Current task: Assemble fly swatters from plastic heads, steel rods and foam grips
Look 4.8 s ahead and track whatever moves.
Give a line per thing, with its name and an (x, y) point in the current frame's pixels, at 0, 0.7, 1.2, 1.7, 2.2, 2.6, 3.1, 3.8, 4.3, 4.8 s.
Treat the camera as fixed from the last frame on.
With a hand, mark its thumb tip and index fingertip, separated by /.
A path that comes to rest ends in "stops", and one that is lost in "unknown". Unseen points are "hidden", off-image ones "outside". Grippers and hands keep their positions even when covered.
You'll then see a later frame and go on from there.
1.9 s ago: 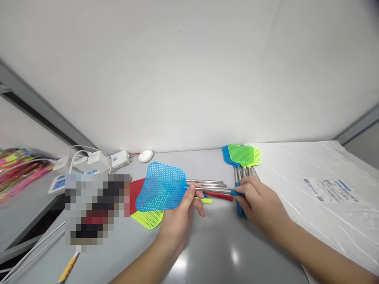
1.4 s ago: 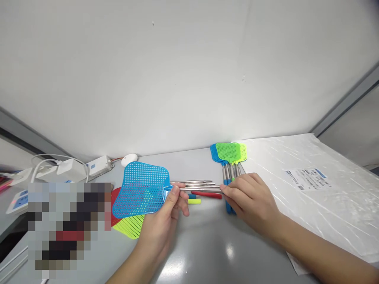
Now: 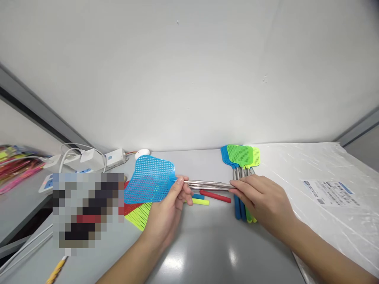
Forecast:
blue fly swatter with telescopic steel rod: (181, 181) (161, 195) (162, 192) (147, 174) (147, 187) (151, 202) (145, 184) (151, 182) (139, 213) (143, 193)
left hand: (181, 178)/(186, 179) (202, 194)/(211, 194) (193, 189)/(204, 191) (138, 167)/(152, 172) (179, 182)/(191, 187) (197, 192)/(193, 216) (170, 175)/(161, 198) (133, 168)/(134, 193) (194, 194)/(192, 220) (175, 179)/(174, 201)
right hand: (236, 188)/(234, 186) (227, 199)/(221, 192) (229, 194)/(228, 195) (238, 186)/(237, 186) (236, 191)/(233, 187) (228, 202)/(227, 200) (232, 188)/(236, 191) (248, 182)/(253, 184) (229, 205)/(232, 203) (235, 194)/(251, 198)

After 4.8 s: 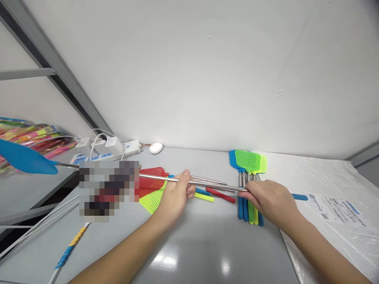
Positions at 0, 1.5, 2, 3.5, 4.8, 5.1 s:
blue fly swatter with telescopic steel rod: (160, 178) (162, 188) (163, 178) (200, 178) (226, 184) (225, 180)
left hand: (189, 170)/(185, 189) (207, 181)/(196, 204) (192, 171)/(184, 193) (178, 167)/(183, 187) (171, 168)/(189, 181) (153, 166)/(173, 168)
right hand: (241, 193)/(255, 199) (229, 197)/(240, 202) (247, 188)/(253, 196) (253, 182)/(261, 190) (252, 184)/(270, 196) (250, 190)/(263, 192)

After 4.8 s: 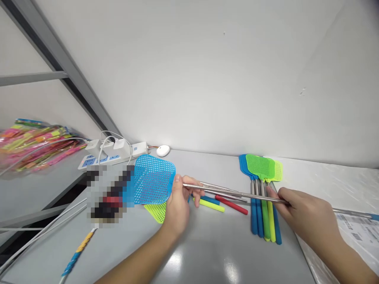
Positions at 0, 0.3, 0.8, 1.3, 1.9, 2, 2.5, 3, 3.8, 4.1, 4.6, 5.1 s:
blue fly swatter with telescopic steel rod: (240, 194) (239, 189) (242, 180) (252, 198) (223, 183) (214, 178) (217, 187) (216, 193) (212, 174) (228, 178) (224, 184) (234, 191)
left hand: (180, 174)/(200, 190) (161, 171)/(182, 174) (164, 164)/(169, 170) (197, 187)/(204, 213) (154, 162)/(153, 177) (148, 161)/(149, 177) (176, 169)/(175, 188) (188, 179)/(189, 202) (188, 140)/(196, 141) (213, 151)/(225, 158) (208, 163)/(218, 167) (229, 178)/(240, 186)
right hand: (269, 194)/(290, 209) (267, 201)/(281, 203) (281, 193)/(280, 191) (264, 207)/(263, 205) (269, 200)/(277, 205) (273, 198)/(279, 200) (268, 208)/(282, 212) (260, 214)/(275, 220) (247, 221)/(238, 219) (251, 216)/(249, 231) (252, 215)/(258, 233) (250, 223)/(252, 250)

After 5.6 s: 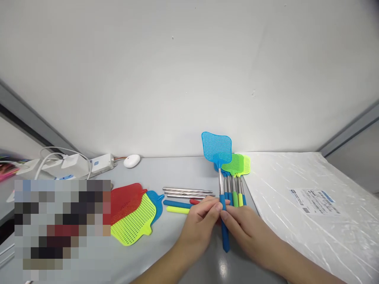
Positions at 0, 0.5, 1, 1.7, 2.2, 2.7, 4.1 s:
blue fly swatter with telescopic steel rod: (222, 188) (238, 198) (251, 186) (240, 189) stops
left hand: (221, 203)/(231, 205) (229, 212)/(236, 230) (238, 226)/(237, 232) (243, 239)/(240, 216) (241, 236)/(243, 217) (245, 233)/(242, 212) (209, 204)/(203, 199)
right hand: (219, 214)/(232, 233) (240, 179)/(246, 197) (248, 168)/(251, 182) (239, 177)/(244, 187) (235, 183)/(242, 192) (237, 179)/(243, 188) (226, 195)/(229, 196)

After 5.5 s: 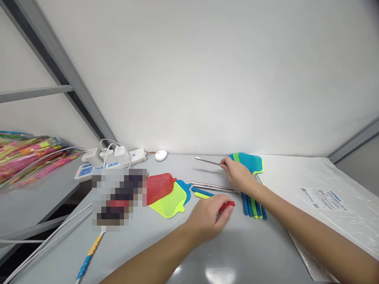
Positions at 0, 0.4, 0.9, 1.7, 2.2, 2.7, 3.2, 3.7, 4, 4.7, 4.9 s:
red foam grip: (225, 206) (207, 186) (216, 189) (221, 194) (225, 185) (227, 178) (215, 162) (212, 158) (214, 157) (213, 160) (211, 165)
steel rod: (216, 163) (244, 181) (239, 186) (239, 195) (245, 187) (256, 173) (219, 148) (217, 147) (219, 147) (214, 148) (224, 146)
left hand: (230, 209)/(232, 206) (214, 184)/(216, 180) (218, 195)/(223, 187) (207, 184)/(210, 175) (210, 188)/(212, 193) (211, 185)/(213, 186) (207, 184)/(210, 175) (205, 183)/(209, 177) (203, 180)/(206, 174) (204, 177)/(207, 173) (210, 183)/(208, 184)
right hand: (223, 165)/(221, 166) (252, 180)/(252, 183) (249, 187)/(252, 190) (240, 200)/(240, 199) (248, 191)/(245, 190) (259, 173)/(258, 172) (217, 145)/(215, 153) (216, 143)/(214, 149) (217, 145)/(215, 151) (211, 146)/(209, 153) (224, 141)/(219, 148)

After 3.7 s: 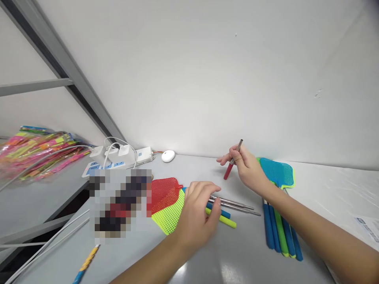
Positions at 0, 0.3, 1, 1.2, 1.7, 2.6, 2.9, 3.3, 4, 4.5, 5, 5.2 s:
red foam grip: (229, 170) (231, 169) (228, 173) (228, 182) (247, 213) (289, 225) (270, 243) (268, 234) (263, 229) (264, 234) outside outside
steel rod: (236, 154) (238, 153) (232, 156) (248, 157) (268, 182) (291, 198) (291, 216) (297, 217) (276, 203) (276, 211) (316, 244) outside
red plastic swatter head: (163, 194) (163, 194) (163, 194) (163, 194) (163, 194) (168, 194) (166, 198) (166, 200) (172, 226) (167, 226) (169, 231) (169, 233)
left hand: (217, 201)/(223, 192) (215, 195)/(219, 187) (216, 193)/(221, 187) (224, 203)/(222, 202) (239, 236)/(230, 247) (182, 176)/(179, 178) (190, 175)/(182, 183) (190, 175)/(182, 184) (191, 172)/(184, 185) (185, 183)/(182, 188) (174, 245)/(164, 213) (179, 247)/(168, 213)
right hand: (234, 149)/(231, 155) (236, 150)/(232, 157) (227, 153)/(224, 161) (248, 150)/(240, 159) (267, 172)/(254, 178) (286, 209)/(278, 228) (278, 218)/(271, 230) (278, 204)/(288, 232) (261, 190)/(269, 219) (259, 199)/(266, 227) (294, 217)/(288, 238) (306, 255)/(290, 268)

